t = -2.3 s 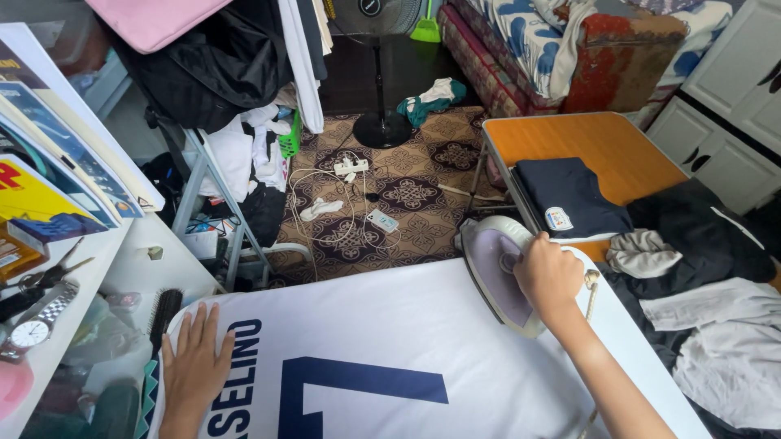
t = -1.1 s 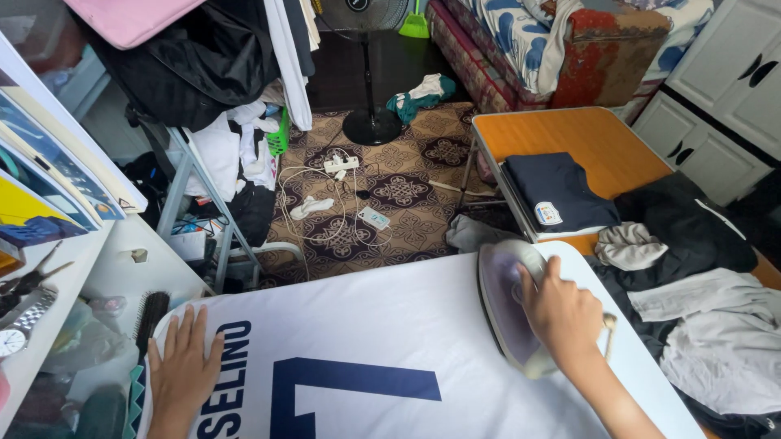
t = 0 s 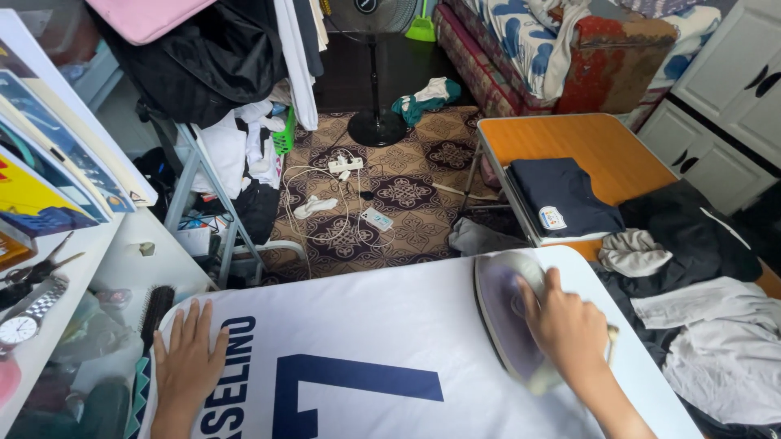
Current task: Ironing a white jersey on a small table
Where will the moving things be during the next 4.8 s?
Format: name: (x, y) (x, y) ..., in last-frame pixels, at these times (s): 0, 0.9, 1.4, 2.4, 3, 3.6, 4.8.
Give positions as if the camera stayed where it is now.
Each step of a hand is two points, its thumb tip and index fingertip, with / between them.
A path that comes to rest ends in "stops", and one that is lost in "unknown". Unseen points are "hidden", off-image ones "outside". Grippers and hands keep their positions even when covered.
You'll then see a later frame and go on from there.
purple and white iron: (517, 317) (469, 320) (441, 351) (374, 334) (345, 345) (277, 327) (201, 330)
white number 7 jersey: (375, 366) (375, 366) (375, 366) (375, 366) (375, 366) (375, 366) (357, 355)
left hand: (224, 332)/(204, 304) (221, 330)/(202, 301) (220, 329)/(200, 300) (206, 326)/(188, 303) (201, 327)/(180, 303) (181, 331)/(172, 307) (149, 333)/(165, 349)
right hand: (519, 283)/(552, 283) (470, 288)/(499, 283) (441, 322)/(471, 306) (366, 307)/(394, 287) (337, 323)/(352, 287) (256, 310)/(276, 277) (172, 315)/(186, 276)

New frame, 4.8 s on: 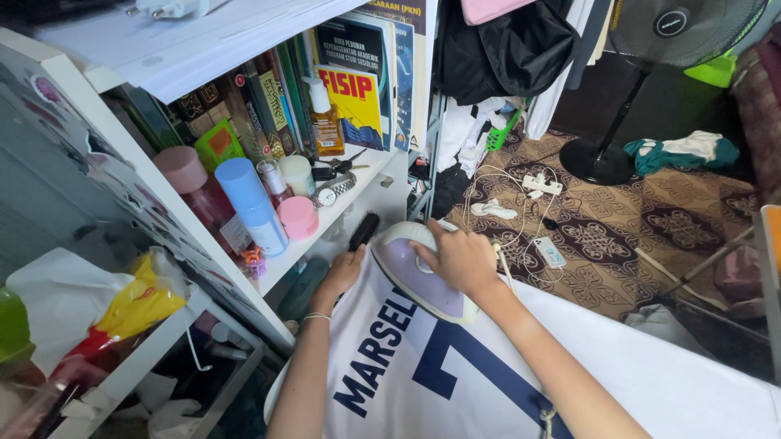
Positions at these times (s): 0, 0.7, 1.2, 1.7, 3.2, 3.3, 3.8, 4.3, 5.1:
purple and white iron: (422, 271) (547, 358) outside (708, 433) outside (690, 432) (560, 362) (509, 325) (483, 317)
white number 7 jersey: (503, 372) (508, 389) (512, 392) (575, 408) (575, 408) (575, 408) (575, 408) (575, 408) (530, 388)
left hand: (360, 245)/(358, 263) (363, 249)/(357, 265) (365, 249)/(359, 260) outside/(585, 436) unknown
right hand: (413, 247)/(431, 223) (550, 335)/(576, 310) (701, 435)/(739, 418) (732, 409)/(778, 406) (735, 417)/(765, 405) (707, 409)/(734, 387) (561, 336)/(583, 315) (500, 303)/(516, 282) (480, 291)/(494, 264)

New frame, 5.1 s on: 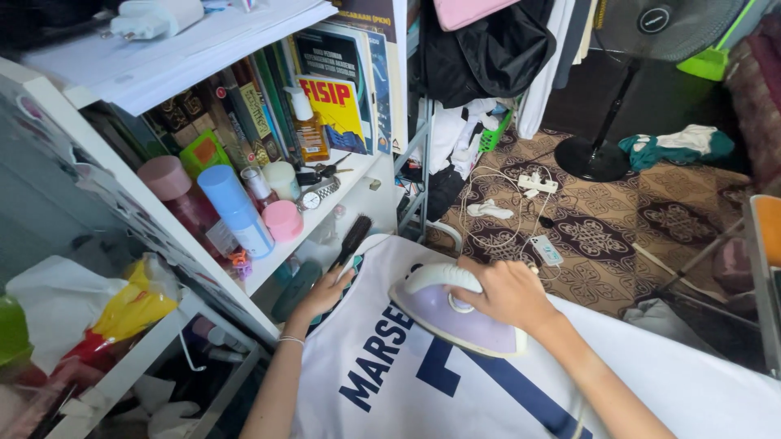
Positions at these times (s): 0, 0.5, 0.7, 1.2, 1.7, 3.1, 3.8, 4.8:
purple and white iron: (456, 307) (454, 297) (472, 300) (530, 370) (474, 372) (379, 409) (367, 422) (409, 422)
white number 7 jersey: (506, 376) (503, 375) (508, 376) (512, 384) (512, 384) (492, 368) (497, 358) (499, 366)
left hand: (352, 272)/(350, 264) (351, 271)/(350, 266) (349, 271)/(351, 270) (390, 324)/(381, 282) (366, 336)/(371, 302) (269, 406)/(263, 403) (280, 427)/(279, 435) outside
right hand: (452, 282)/(467, 256) (446, 275)/(461, 248) (465, 276)/(484, 253) (534, 349)/(539, 314) (465, 355)/(483, 323) (376, 404)/(388, 358) (366, 419)/(376, 372) (421, 432)/(426, 382)

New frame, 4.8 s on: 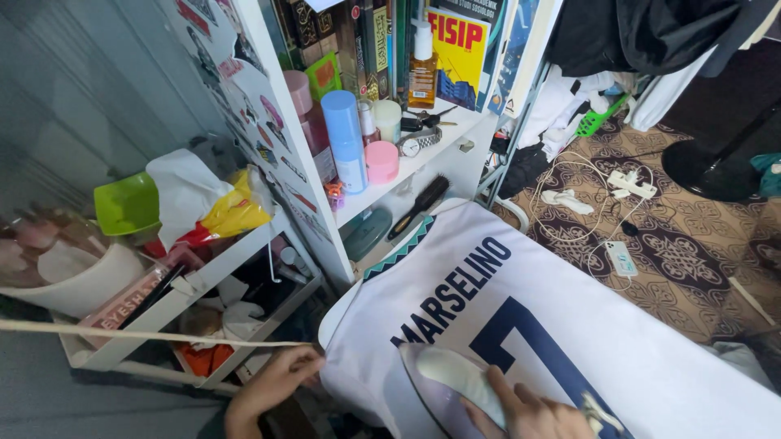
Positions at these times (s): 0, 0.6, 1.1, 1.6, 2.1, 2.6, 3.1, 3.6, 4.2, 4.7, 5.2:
purple and white iron: (459, 393) (463, 386) outside (564, 407) (545, 310) (539, 396) (551, 310) (568, 338) (582, 434) (674, 359) outside
white number 7 jersey: (564, 368) (566, 390) stops
left hand: (324, 366)/(322, 373) (380, 300)/(384, 285) (397, 308)/(395, 282) (430, 341)/(413, 286) (431, 348)/(414, 287) (431, 348)/(414, 284) unknown
right hand: (471, 406)/(484, 361) (451, 377)/(476, 340) outside (572, 397)/(605, 376) (550, 278)/(579, 273) (543, 387)/(555, 349) (548, 289)/(574, 270) (569, 312)/(596, 292) outside/(635, 409) (702, 350)/(734, 344) outside

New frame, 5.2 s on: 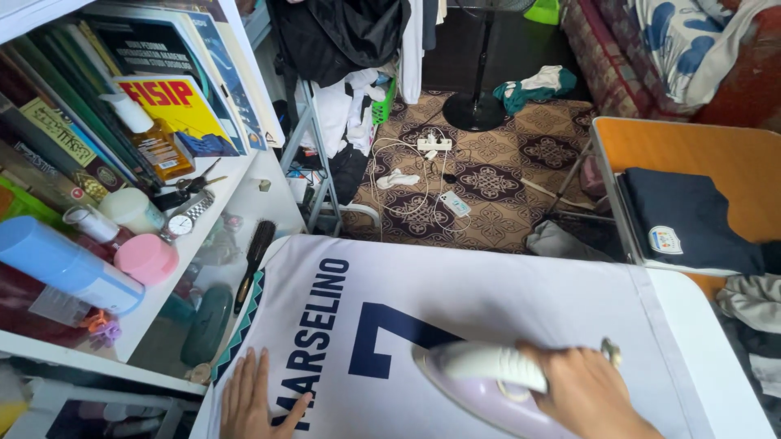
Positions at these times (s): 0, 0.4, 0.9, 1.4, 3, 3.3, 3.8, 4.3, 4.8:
purple and white iron: (494, 387) (511, 385) (562, 277) (557, 376) (645, 408) (647, 397) (628, 297) (665, 358) (667, 354)
left hand: (306, 398)/(265, 349) (383, 405)/(347, 355) (381, 411)/(353, 361) (378, 408)/(351, 360) (319, 393)/(303, 353) (332, 337)/(315, 293) (348, 283)/(330, 249) stops
right hand: (538, 382)/(511, 341) (562, 382)/(539, 340) (593, 264)/(594, 245) (599, 381)/(581, 332) (671, 404)/(714, 388) (661, 396)/(685, 339) (645, 281)/(666, 244) (680, 341)/(706, 299) (688, 338)/(714, 296)

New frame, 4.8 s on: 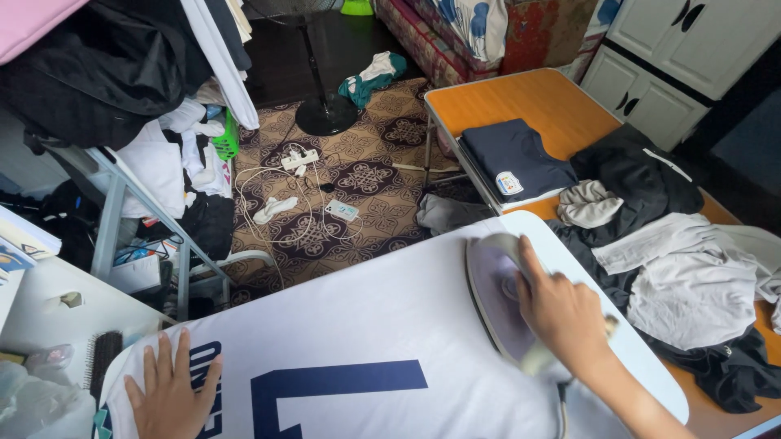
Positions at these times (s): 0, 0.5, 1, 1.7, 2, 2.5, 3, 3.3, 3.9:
purple and white iron: (510, 301) (491, 272) (514, 356) (446, 293) (468, 363) (413, 312) (418, 338) (415, 378) (359, 308)
left hand: (221, 360)/(183, 332) (222, 357)/(182, 331) (221, 358)/(182, 331) (216, 358)/(178, 331) (215, 356)/(177, 330) (211, 356)/(173, 331) (212, 355)/(172, 329) (209, 355)/(169, 329) (175, 359)/(141, 339)
right hand: (520, 280)/(524, 237) (497, 247)/(500, 210) (531, 353)/(532, 295) (449, 271)/(448, 226) (485, 362)/(479, 301) (419, 293)/(416, 246) (425, 316)/(420, 264) (435, 377)/(424, 318) (363, 291)/(354, 246)

